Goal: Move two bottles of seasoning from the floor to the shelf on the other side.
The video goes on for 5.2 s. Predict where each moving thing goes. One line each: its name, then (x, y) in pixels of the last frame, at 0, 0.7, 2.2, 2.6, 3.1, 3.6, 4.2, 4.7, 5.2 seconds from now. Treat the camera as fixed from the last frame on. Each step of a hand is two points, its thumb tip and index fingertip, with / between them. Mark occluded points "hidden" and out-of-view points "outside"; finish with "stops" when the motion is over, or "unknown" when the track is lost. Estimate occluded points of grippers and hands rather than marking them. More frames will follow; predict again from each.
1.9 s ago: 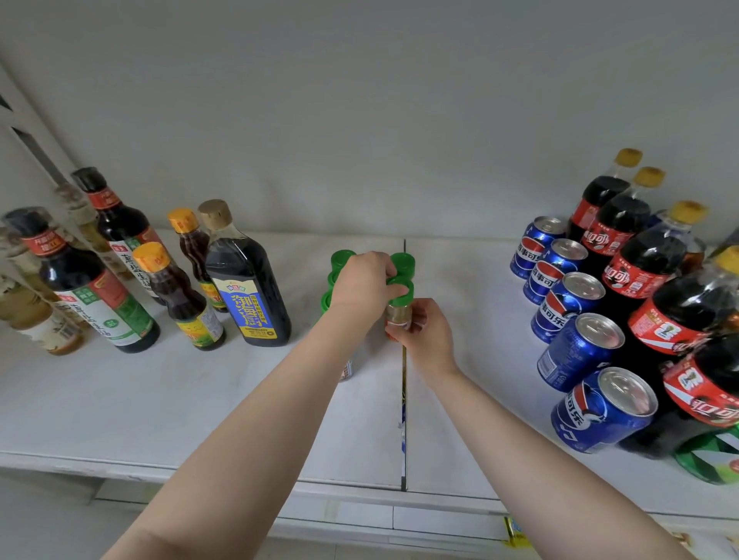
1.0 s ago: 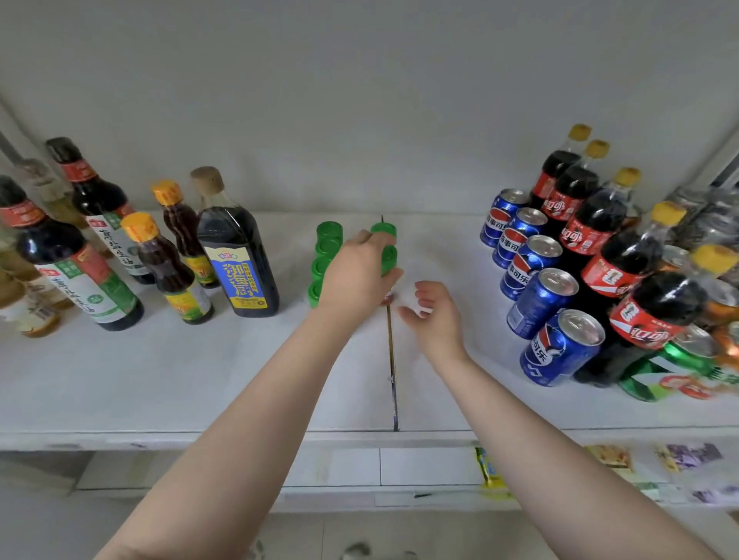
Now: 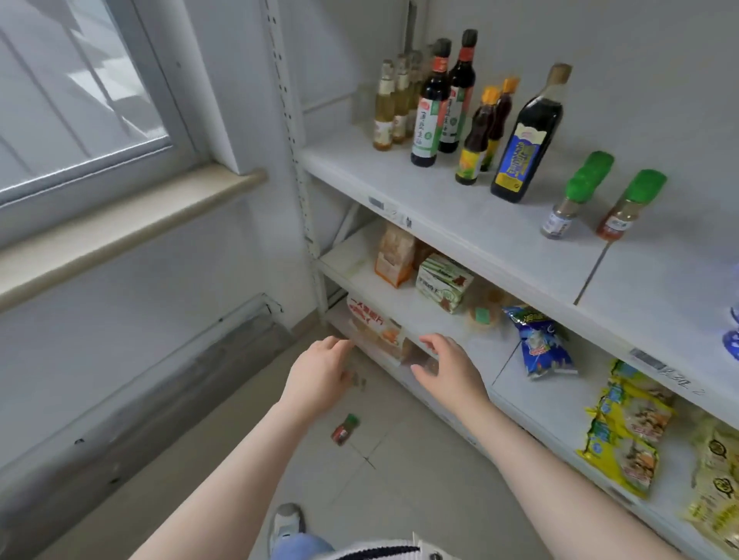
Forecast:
green-capped seasoning bottle with orange label: hidden (282, 347) (330, 387) (320, 387) (309, 341) (293, 363) (441, 451) (533, 381) (595, 240)
green-capped seasoning bottle with orange label: (345, 430) (345, 430) (343, 428) (343, 421) (352, 370) (347, 412) (504, 510) (579, 431) (643, 307)
left hand: (340, 372)/(352, 343) (247, 363)/(256, 348) (330, 398)/(323, 393) (322, 396)/(316, 398) (317, 355)/(303, 363) (304, 372)/(299, 374) (445, 456)/(440, 451) (527, 385)/(515, 381) (587, 263)/(575, 255)
right hand: (414, 363)/(419, 336) (304, 369)/(316, 352) (337, 428)/(345, 433) (333, 420)/(342, 426) (341, 365)/(342, 385) (340, 406)/(340, 410) (490, 515)/(491, 504) (567, 433)/(559, 430) (633, 306)/(626, 306)

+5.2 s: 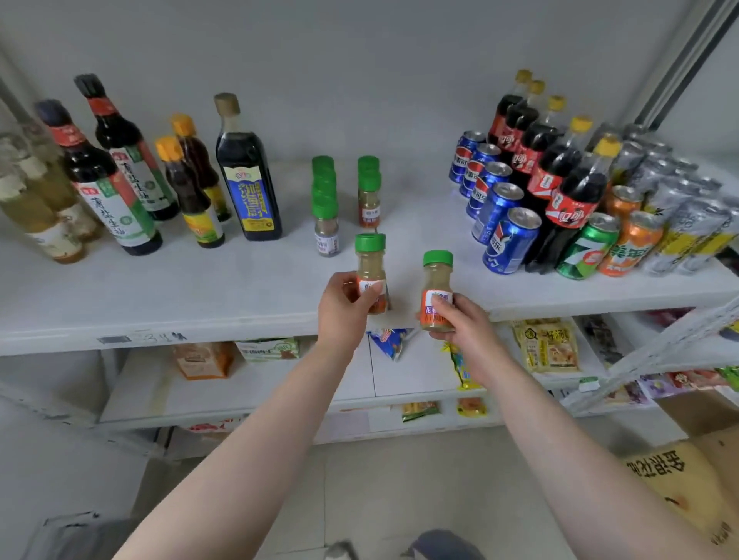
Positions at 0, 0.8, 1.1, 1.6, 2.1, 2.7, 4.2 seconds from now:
green-capped seasoning bottle with orange label: (371, 272) (373, 221) (373, 214) (372, 210) (371, 196) stops
green-capped seasoning bottle with orange label: (436, 291) (427, 222) (424, 218) (421, 215) (418, 217) (376, 227) (372, 223)
left hand: (377, 282)/(363, 276) (381, 236)/(377, 229) (380, 229)/(375, 222) (377, 226)/(371, 213) (377, 237)/(367, 225) (374, 191)/(359, 163) (373, 187)/(364, 162)
right hand: (431, 297)/(425, 296) (422, 233)/(420, 232) (419, 228)/(416, 227) (417, 226)/(413, 225) (414, 230)/(412, 226) (368, 252)/(383, 225) (361, 246)/(374, 212)

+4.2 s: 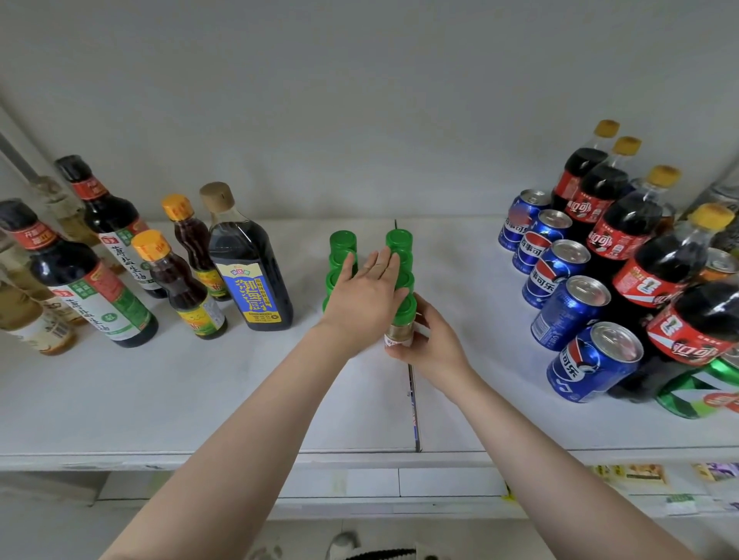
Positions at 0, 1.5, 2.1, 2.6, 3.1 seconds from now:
left hand: (402, 283)/(393, 247) (341, 350)/(309, 322) (353, 345)/(340, 305) (353, 341)/(340, 305) (352, 346)/(339, 313)
right hand: (386, 353)/(403, 301) (410, 354)/(425, 335) (378, 343)/(392, 321) (385, 343)/(395, 325) (384, 347)/(398, 320)

